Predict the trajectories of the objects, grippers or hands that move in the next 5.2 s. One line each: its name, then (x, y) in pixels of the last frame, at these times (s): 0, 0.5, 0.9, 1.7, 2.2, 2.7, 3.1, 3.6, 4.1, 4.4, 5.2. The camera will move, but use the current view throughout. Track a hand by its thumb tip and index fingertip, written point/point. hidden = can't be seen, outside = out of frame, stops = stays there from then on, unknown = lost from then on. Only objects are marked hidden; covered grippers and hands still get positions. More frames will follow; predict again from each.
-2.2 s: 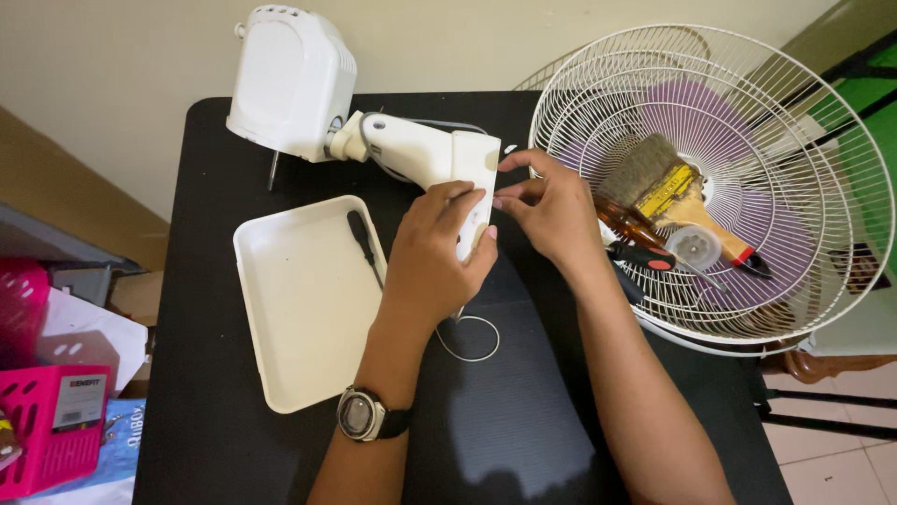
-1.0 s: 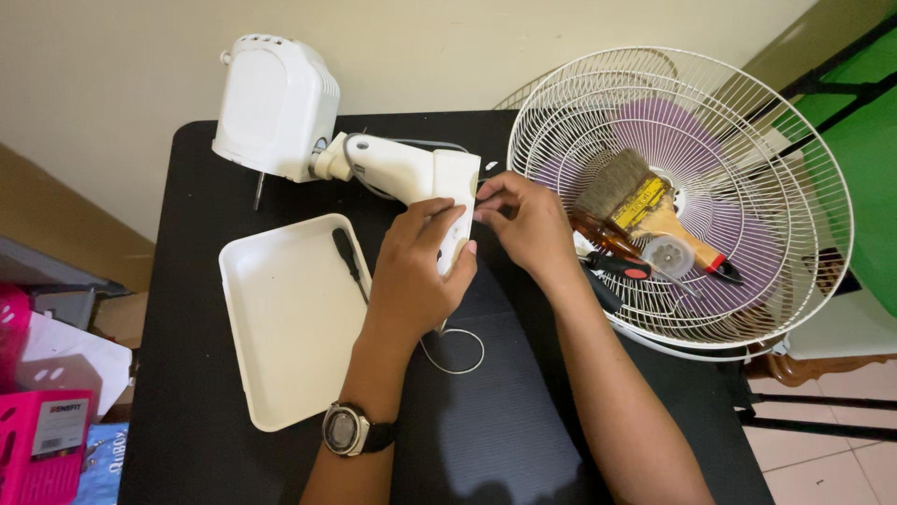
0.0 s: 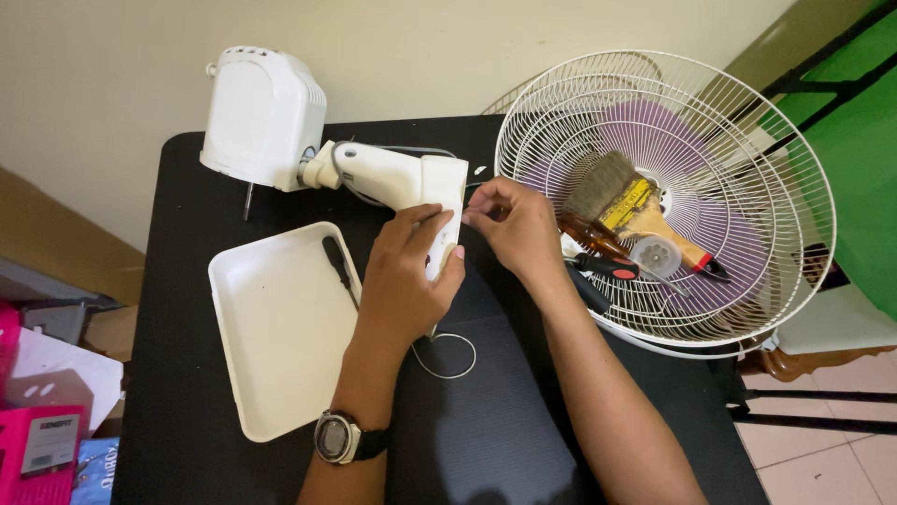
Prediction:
screwdriver with red and black handle: (587, 262) (587, 262) (587, 262) (584, 261) (578, 247) (558, 246) (554, 246) (558, 244) (562, 240) stops
left hand: (459, 253)/(449, 213) (457, 253)/(449, 213) (458, 253)/(450, 215) (460, 262)/(452, 216) (457, 261)/(451, 215) (453, 267)/(444, 220) stops
right hand: (467, 216)/(475, 204) (465, 218)/(474, 206) (467, 213)/(474, 203) (554, 271)/(555, 248) (563, 245)/(557, 233) (546, 247)/(543, 236) (538, 248)/(538, 236) (539, 255)/(540, 234) (552, 247)/(550, 233) stops

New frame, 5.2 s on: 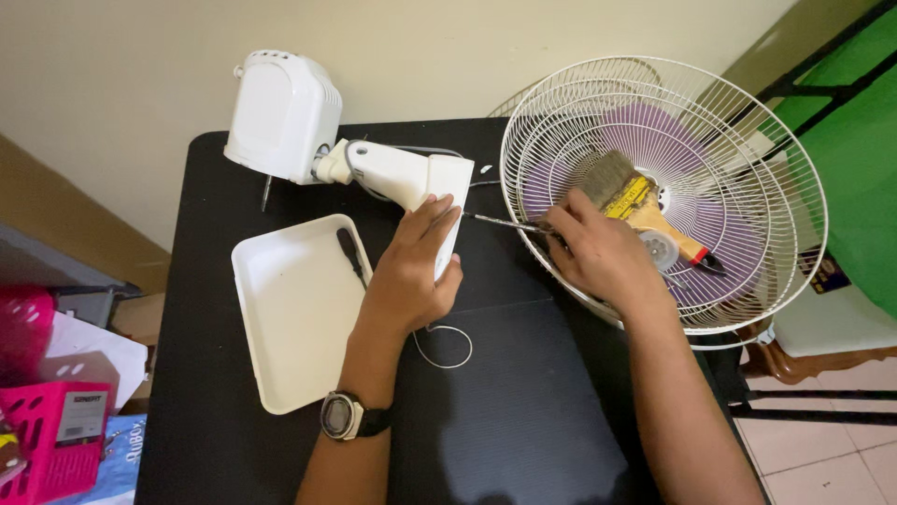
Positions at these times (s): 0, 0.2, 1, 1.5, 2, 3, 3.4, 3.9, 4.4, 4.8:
right hand: (546, 242)/(546, 225) (549, 237)/(547, 226) (548, 231)/(545, 222) (545, 232)/(542, 222) (541, 233)/(534, 221) (517, 234)/(533, 229) (516, 232)/(531, 228) (514, 231)/(526, 231) stops

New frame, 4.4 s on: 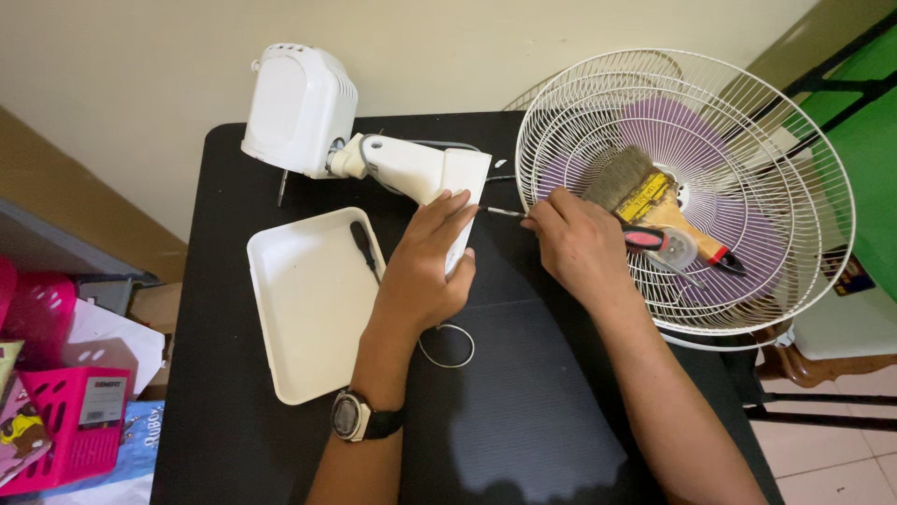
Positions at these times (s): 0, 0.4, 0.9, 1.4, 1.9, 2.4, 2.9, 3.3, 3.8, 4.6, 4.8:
right hand: (524, 222)/(539, 219) (525, 222)/(535, 220) (525, 217)/(531, 218) (519, 212)/(530, 211) (515, 216)/(524, 205) (524, 211)/(520, 205) stops

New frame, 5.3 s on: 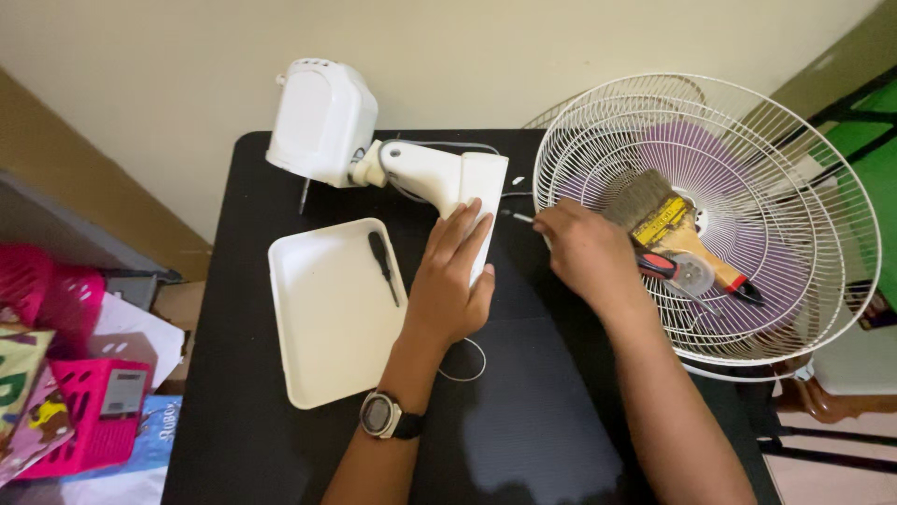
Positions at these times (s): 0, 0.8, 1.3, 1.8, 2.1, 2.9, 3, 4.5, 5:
white wall fan motor and base assembly: (421, 171) (424, 189) (408, 194) (408, 194) (396, 194) (416, 183) (423, 183) (434, 174) (432, 172)
screwdriver with red and black handle: (593, 243) (553, 271) (490, 269) (328, 278) (331, 284) (346, 292) stops
gray power cord: (469, 144) (469, 144) (469, 144) (469, 144) (469, 144) (469, 144) (469, 144) (409, 163) (435, 152)
left hand: (487, 270)/(487, 215) (476, 293)/(482, 259) (477, 306)/(470, 267) (336, 289)/(328, 271) (339, 296)/(332, 280) (408, 239)/(393, 212) (421, 219)/(393, 194) (411, 164)/(402, 158) (407, 149)/(395, 154)
right hand: (546, 229)/(542, 227) (548, 226)/(547, 217) (524, 213)/(514, 209) (438, 257)/(433, 233) (406, 262)/(403, 241) (448, 243)/(449, 220) (452, 240)/(455, 209) (441, 208)/(457, 158) (441, 207)/(459, 155)

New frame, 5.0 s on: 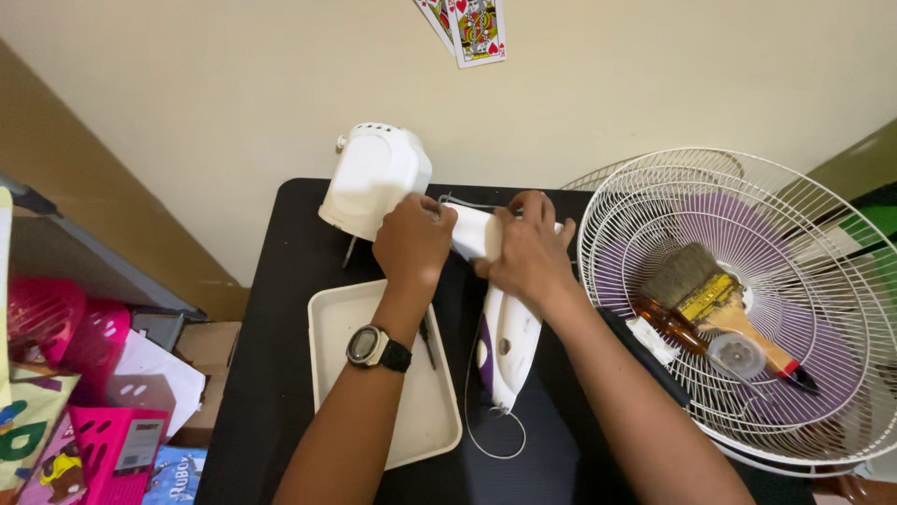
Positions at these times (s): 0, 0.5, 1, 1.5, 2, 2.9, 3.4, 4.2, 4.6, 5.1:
white wall fan motor and base assembly: (469, 231) (475, 240) (476, 249) (477, 264) (495, 291) (493, 293) (506, 293) (497, 276) stops
gray power cord: (468, 203) (494, 196) (509, 249) (517, 303) (534, 356) (533, 344) (545, 325) (534, 317) (533, 330) (552, 328)
left hand: (447, 209)/(433, 211) (453, 196)/(444, 193) (481, 261)/(486, 254) (491, 321)/(491, 310) (531, 423)/(513, 353) (533, 406)/(515, 353) (520, 398)/(502, 341) (524, 383)/(497, 318) (534, 382)/(498, 309) (546, 383)/(505, 349)
right hand: (479, 272)/(501, 217) (484, 281)/(507, 224) (534, 260)/(521, 215) (547, 309)/(540, 297) (565, 370)/(554, 339) (565, 362)/(561, 349) (601, 359)/(595, 327) (570, 353)/(569, 326) (556, 392)/(567, 339) (529, 431)/(557, 347)

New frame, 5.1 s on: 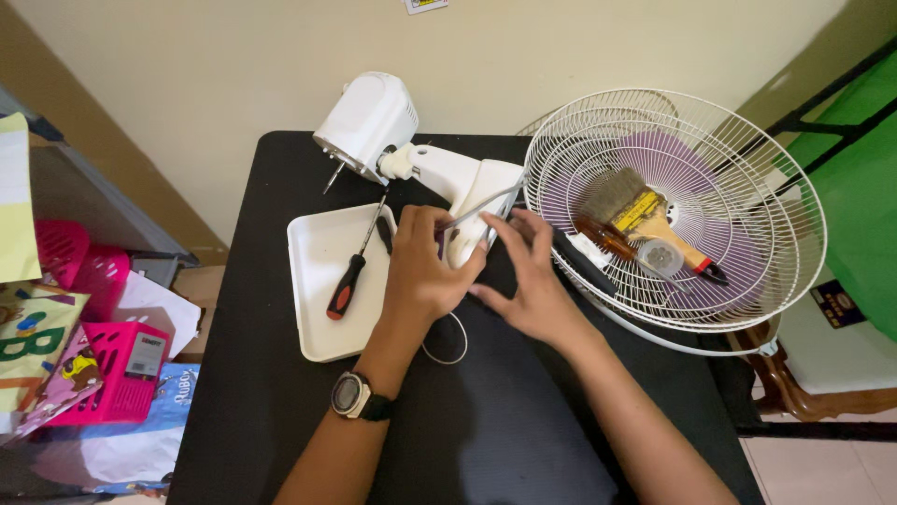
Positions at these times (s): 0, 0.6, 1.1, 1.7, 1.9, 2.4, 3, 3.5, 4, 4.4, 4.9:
white wall fan motor and base assembly: (446, 173) (447, 169) (441, 172) (443, 179) (452, 177) (460, 177) (459, 178) (452, 179) (454, 182) (455, 181) (465, 183)
gray power cord: (484, 205) (487, 189) (485, 162) (486, 172) (492, 171) (508, 173) (504, 174) (498, 179) (505, 180) (509, 180) (526, 174)
left hand: (480, 246)/(448, 221) (441, 228)/(445, 218) (458, 231)/(461, 226) (471, 241)/(468, 234) (477, 239)/(469, 229) (518, 257)/(476, 207) (509, 266)/(478, 213) (495, 254)/(467, 221) (501, 255)/(481, 228) (518, 226)/(502, 202) (516, 245)/(503, 196)
right hand: (473, 296)/(486, 217) (465, 303)/(491, 208) (482, 256)/(521, 153) (493, 268)/(529, 167) (499, 269)/(536, 170) (520, 288)/(542, 196) (520, 276)/(547, 187) (516, 257)/(514, 201) (520, 282)/(517, 204) (520, 278)/(511, 215) (546, 236)/(553, 182)

